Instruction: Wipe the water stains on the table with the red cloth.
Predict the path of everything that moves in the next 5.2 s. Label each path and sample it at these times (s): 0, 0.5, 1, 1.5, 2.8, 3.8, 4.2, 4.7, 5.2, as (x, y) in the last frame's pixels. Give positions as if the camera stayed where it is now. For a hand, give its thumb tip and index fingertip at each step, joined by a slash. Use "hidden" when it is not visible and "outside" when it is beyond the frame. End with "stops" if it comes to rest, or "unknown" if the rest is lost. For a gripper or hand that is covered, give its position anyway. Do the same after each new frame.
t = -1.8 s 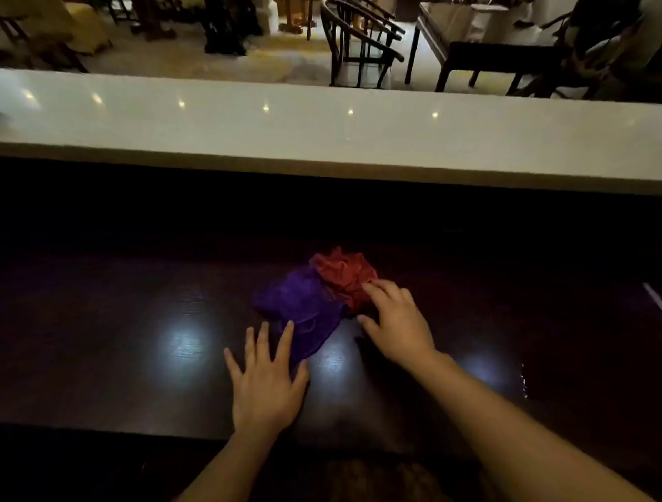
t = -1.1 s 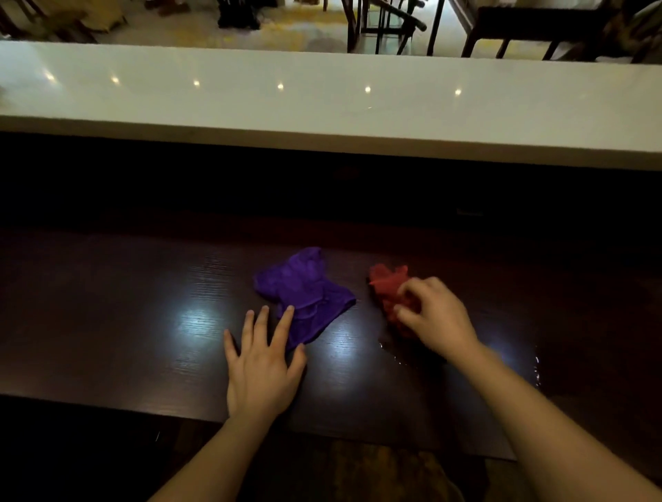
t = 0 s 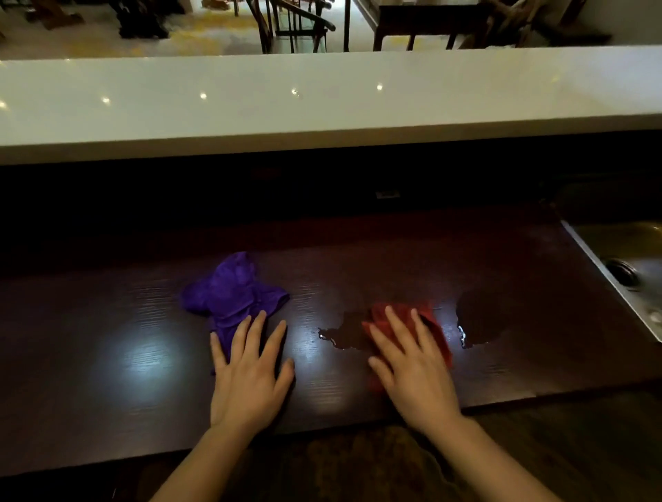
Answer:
red cloth: (407, 337) (386, 353) (395, 314) (378, 339) (377, 306) (359, 278) (389, 315) (439, 335) (516, 333)
left hand: (288, 359)/(280, 324) (290, 359)/(282, 325) (288, 357)/(281, 325) (289, 357)/(281, 324) (281, 355)/(281, 324) (282, 360)/(279, 329) (280, 360)/(277, 329) (293, 360)/(277, 334) (379, 336)/(362, 302)
right hand: (372, 359)/(373, 326) (370, 364)/(372, 327) (401, 308)/(392, 290) (363, 346)/(362, 311) (369, 308)/(366, 286) (346, 278)/(349, 260) (382, 320)/(377, 298) (433, 334)/(428, 310) (509, 333)/(510, 313)

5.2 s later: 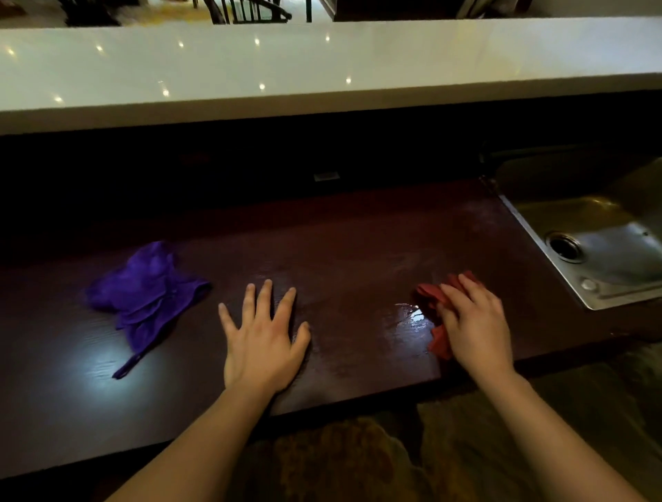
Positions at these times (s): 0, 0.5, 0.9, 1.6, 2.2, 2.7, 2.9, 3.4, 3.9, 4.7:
red cloth: (446, 309) (432, 275) (451, 282) (344, 307) (440, 309) (365, 307) (331, 279) (287, 262) (340, 262) (318, 252)
left hand: (304, 322)/(289, 288) (303, 321)/(289, 288) (303, 321)/(289, 289) (303, 321)/(290, 290) (301, 323)/(289, 293) (303, 326)/(290, 292) (294, 324)/(279, 291) (215, 342)/(206, 315) (209, 344)/(202, 321) (209, 346)/(203, 322)
right hand: (442, 310)/(443, 289) (426, 273)/(428, 255) (449, 284)/(448, 263) (334, 324)/(328, 296) (431, 309)/(427, 285) (356, 323)/(348, 292) (317, 288)/(316, 263) (269, 273)/(266, 251) (336, 245)/(329, 236) (289, 259)/(290, 240)

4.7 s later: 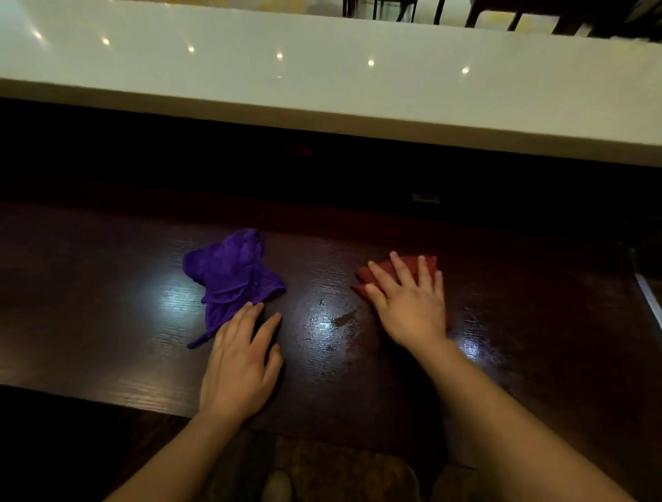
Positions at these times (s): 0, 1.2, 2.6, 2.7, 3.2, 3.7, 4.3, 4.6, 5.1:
red cloth: (399, 284) (447, 336) (582, 352) (553, 352) (415, 266) (357, 291) (428, 286) (354, 341) (327, 341)
left hand: (275, 347)/(273, 319) (277, 352)/(271, 328) (340, 347)/(330, 316) (339, 350)/(329, 317) (338, 348)/(330, 319) (329, 343)/(318, 320) (333, 344)/(321, 320) (287, 352)/(284, 326) (253, 363)/(250, 335)
right hand: (369, 284)/(373, 260) (428, 353)/(424, 327) (555, 345)/(562, 328) (523, 348)/(530, 326) (390, 270)/(392, 249) (336, 311)/(327, 289) (394, 280)/(401, 260) (335, 367)/(326, 342) (306, 373)/(294, 347)

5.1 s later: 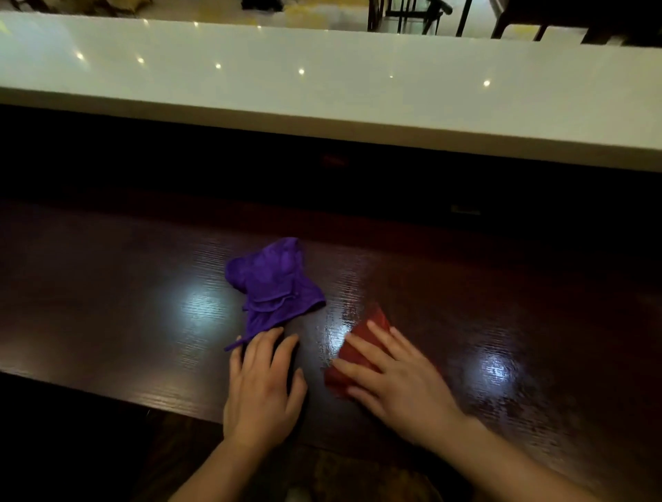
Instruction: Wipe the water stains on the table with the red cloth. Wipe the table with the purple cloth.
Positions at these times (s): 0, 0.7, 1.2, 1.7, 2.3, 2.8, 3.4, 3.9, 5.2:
red cloth: (368, 354) (368, 278) (365, 324) (458, 370) (461, 346) (454, 346) (373, 239) (362, 243) (362, 243)
purple cloth: (274, 285) (274, 285) (274, 285) (274, 285) (274, 285) (274, 285) (274, 285) (279, 292) (411, 337)
left hand: (297, 373)/(292, 344) (300, 379)/(296, 349) (300, 373)/(296, 348) (305, 374)/(298, 345) (344, 357)/(317, 324) (367, 363)/(343, 324) (360, 371)/(348, 338) (333, 360)/(329, 344) (329, 347)/(332, 315)
right hand: (349, 386)/(336, 358) (335, 288)/(336, 266) (339, 350)/(332, 324) (438, 393)/(431, 363) (434, 359)/(432, 330) (430, 361)/(425, 334) (357, 232)/(355, 217) (280, 293)/(274, 273) (374, 329)/(373, 304)

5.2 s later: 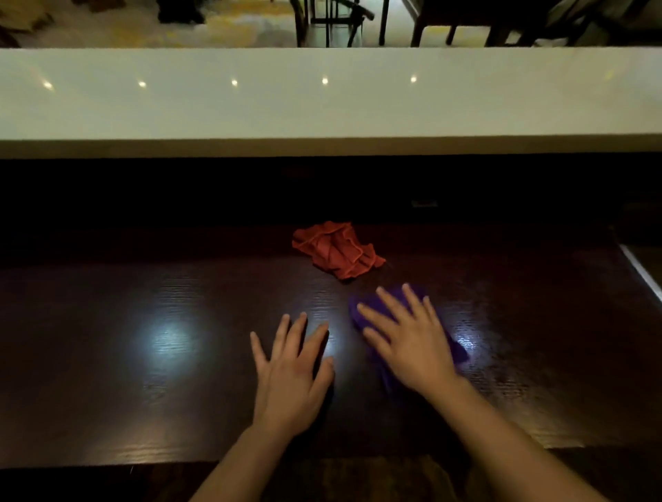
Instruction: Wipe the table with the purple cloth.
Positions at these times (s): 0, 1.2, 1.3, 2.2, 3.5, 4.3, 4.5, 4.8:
purple cloth: (401, 331) (517, 407) (545, 378) (616, 361) (478, 335) (418, 269) (412, 307) (414, 302)
left hand: (329, 358)/(325, 325) (425, 353)/(410, 321) (429, 355)/(412, 322) (445, 366)/(437, 327) (429, 363)/(419, 334) (419, 352)/(408, 318) (417, 346)/(405, 310) (412, 344)/(397, 312)
right hand: (366, 331)/(361, 307) (476, 407)/(462, 372) (508, 364)/(499, 336) (581, 331)/(582, 312) (445, 351)/(429, 321) (386, 267)/(380, 247) (384, 323)/(367, 301) (385, 312)/(373, 287)

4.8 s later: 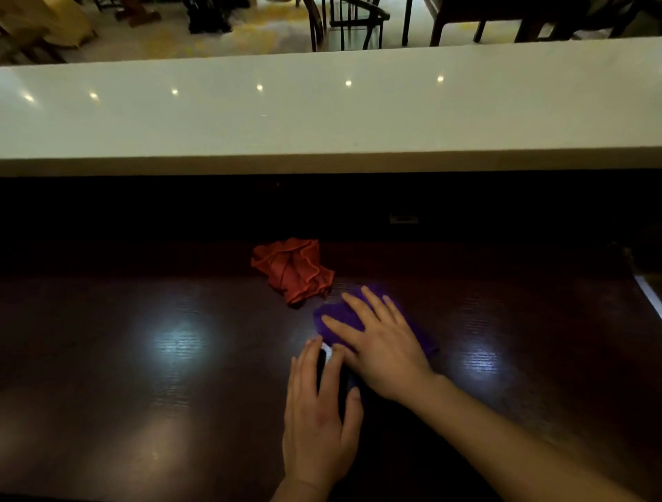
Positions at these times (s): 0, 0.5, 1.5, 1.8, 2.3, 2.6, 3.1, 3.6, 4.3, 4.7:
purple cloth: (372, 333) (428, 341) (620, 418) (643, 467) (577, 284) (549, 364) (637, 446) (515, 435) (462, 395) (445, 402)
left hand: (352, 388)/(342, 348) (359, 391)/(352, 359) (387, 410)/(383, 375) (448, 394)/(435, 350) (445, 386)/(433, 346) (441, 386)/(428, 352) (436, 376)/(428, 345) (366, 407)/(368, 365) (250, 399)/(251, 362) (249, 401)/(248, 365)
right hand: (336, 343)/(329, 313) (392, 351)/(379, 322) (578, 391)/(569, 356) (590, 443)/(580, 399) (536, 263)/(540, 247) (514, 361)/(499, 331) (595, 426)/(578, 386) (473, 435)/(456, 391) (418, 383)/(421, 351) (404, 392)/(402, 358)

